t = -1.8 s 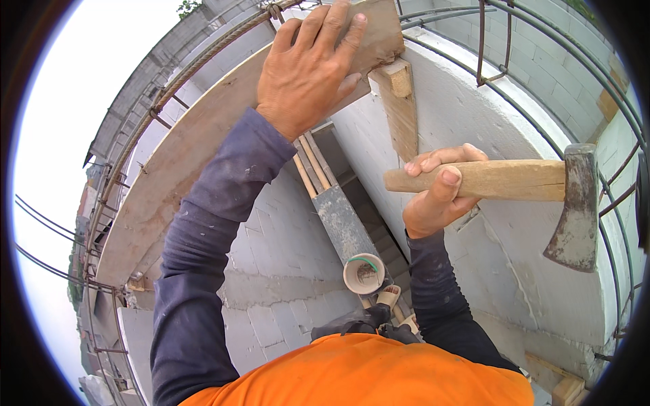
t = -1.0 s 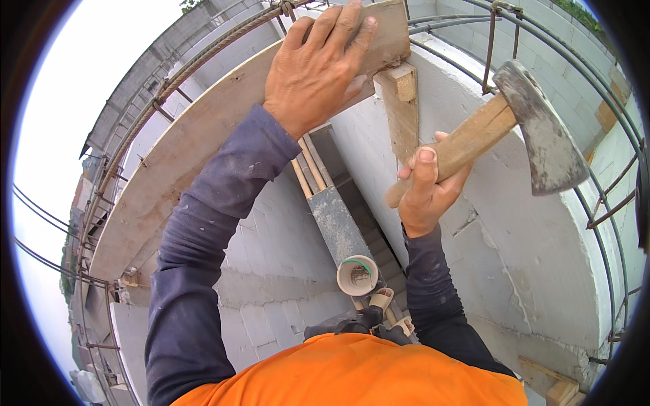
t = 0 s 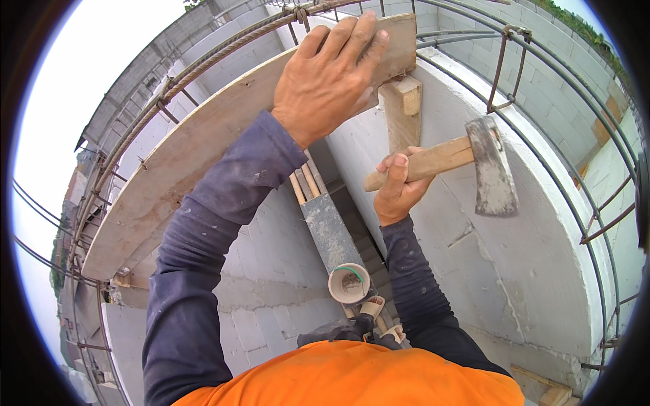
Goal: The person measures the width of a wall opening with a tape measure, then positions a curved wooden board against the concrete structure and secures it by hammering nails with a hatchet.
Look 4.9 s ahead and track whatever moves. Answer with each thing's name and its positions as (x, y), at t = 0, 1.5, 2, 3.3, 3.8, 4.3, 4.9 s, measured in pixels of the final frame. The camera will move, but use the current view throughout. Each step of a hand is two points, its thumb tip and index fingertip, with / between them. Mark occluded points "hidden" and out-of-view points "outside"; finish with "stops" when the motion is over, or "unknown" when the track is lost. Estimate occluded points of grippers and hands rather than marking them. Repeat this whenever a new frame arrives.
hatchet with wooden handle: (455, 154) (437, 197) (387, 206) (362, 94) (373, 196) (339, 270) (210, 254)
left hand: (362, 88)/(382, 38) (290, 111)/(309, 92) (246, 107)/(268, 74) (215, 190)/(235, 164) (164, 264)/(174, 231) (116, 269)/(127, 232) (120, 267)/(123, 229)
right hand: (388, 152)/(398, 147) (417, 220)/(421, 223) (378, 223)/(392, 222) (361, 159)/(370, 170) (362, 203)/(375, 212) (342, 277)/(355, 282) (210, 273)/(213, 241)

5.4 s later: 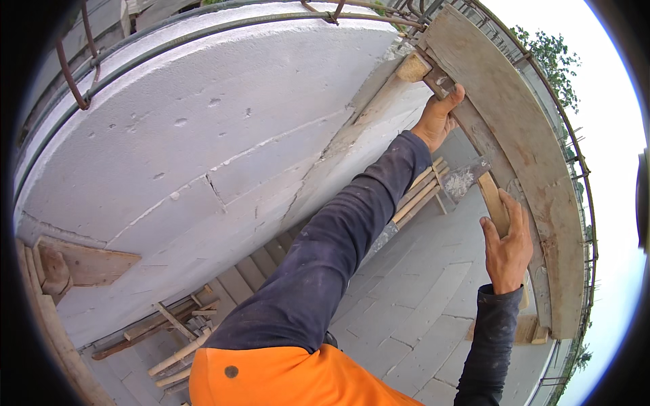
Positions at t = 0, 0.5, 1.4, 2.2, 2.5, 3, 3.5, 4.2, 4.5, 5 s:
hatchet with wooden handle: (494, 201) (511, 186) (389, 343) (365, 367) (359, 367) (352, 382) (352, 369) (358, 349) (357, 351) (387, 338)
left hand: (459, 87)/(467, 84) (459, 89)/(463, 86) (448, 92)/(451, 95) (303, 332)/(305, 328) (312, 328)/(314, 323) (304, 328)/(307, 324) (309, 328)/(311, 324) (311, 332)/(316, 327) (279, 306)/(281, 300) (343, 307)/(341, 307)
right hand: (490, 223)/(506, 194) (499, 208)/(520, 189) (383, 341)/(379, 345) (353, 371)/(357, 374) (347, 373)/(353, 376) (341, 386)/(348, 388) (343, 375)/(348, 378) (347, 356)/(355, 356) (346, 359)/(355, 357) (374, 344)/(373, 339)

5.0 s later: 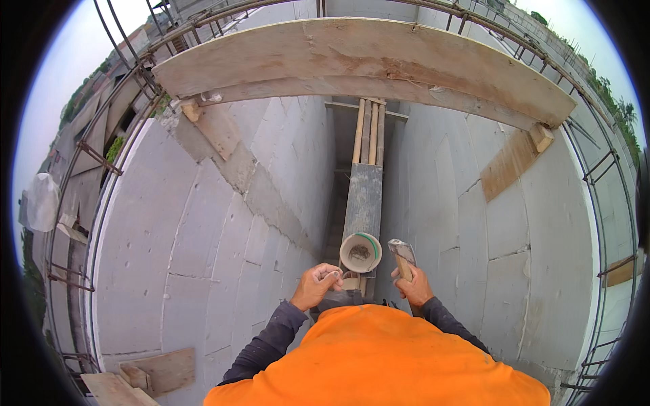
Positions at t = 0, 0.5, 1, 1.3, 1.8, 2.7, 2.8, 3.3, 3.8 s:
hatchet with wooden handle: (404, 266) (408, 246) (415, 233) (421, 228) (419, 228) (415, 204) (414, 200) (396, 193) (402, 209)
small metal nail: (332, 274) (380, 252) (385, 245) (387, 252) (394, 248) (363, 228) (366, 224) (367, 197) (274, 72)
left hand: (335, 274)/(339, 275) (382, 253)/(387, 257) (380, 245)/(388, 250) (381, 253)/(389, 256) (388, 249)/(391, 250) (356, 229)/(370, 231) (362, 228)/(370, 227) (361, 203)/(367, 195) (270, 73)/(273, 69)
right hand: (395, 280)/(395, 276) (389, 253)/(389, 247) (390, 244)/(392, 240) (395, 244)/(395, 245) (399, 237)/(398, 241) (390, 210)/(387, 213) (390, 207)/(388, 212) (375, 197)/(373, 202) (390, 238)/(381, 230)

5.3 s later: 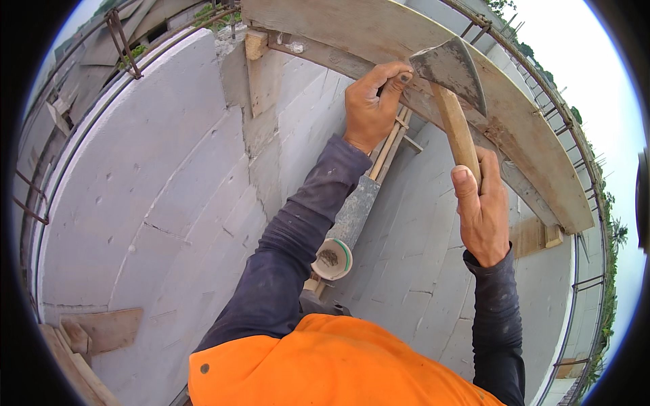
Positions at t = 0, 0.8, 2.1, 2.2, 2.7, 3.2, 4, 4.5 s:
hatchet with wooden handle: (455, 124) (484, 141) (449, 134) (459, 139) (476, 132) (461, 126) (467, 123) (475, 126)
left hand: (407, 77)/(405, 68) (409, 81)/(407, 72) (403, 82)/(404, 71) (403, 82)/(404, 73) (376, 76)/(362, 77) (365, 53)/(361, 82) (370, 51)/(367, 80) (370, 51)/(367, 81)
right hand: (457, 164)/(464, 158) (469, 175)/(469, 161) (447, 161)/(461, 156) (451, 168)/(463, 156) (472, 166)/(473, 167) (461, 156)/(466, 163) (464, 163)/(472, 161) (469, 169)/(477, 163)

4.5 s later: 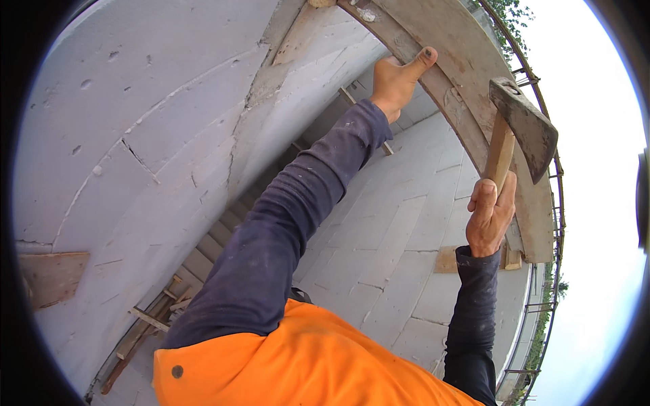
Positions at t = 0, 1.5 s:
hatchet with wooden handle: (501, 150) (468, 137)
right hand: (492, 182)/(487, 180) (468, 161)/(470, 171)

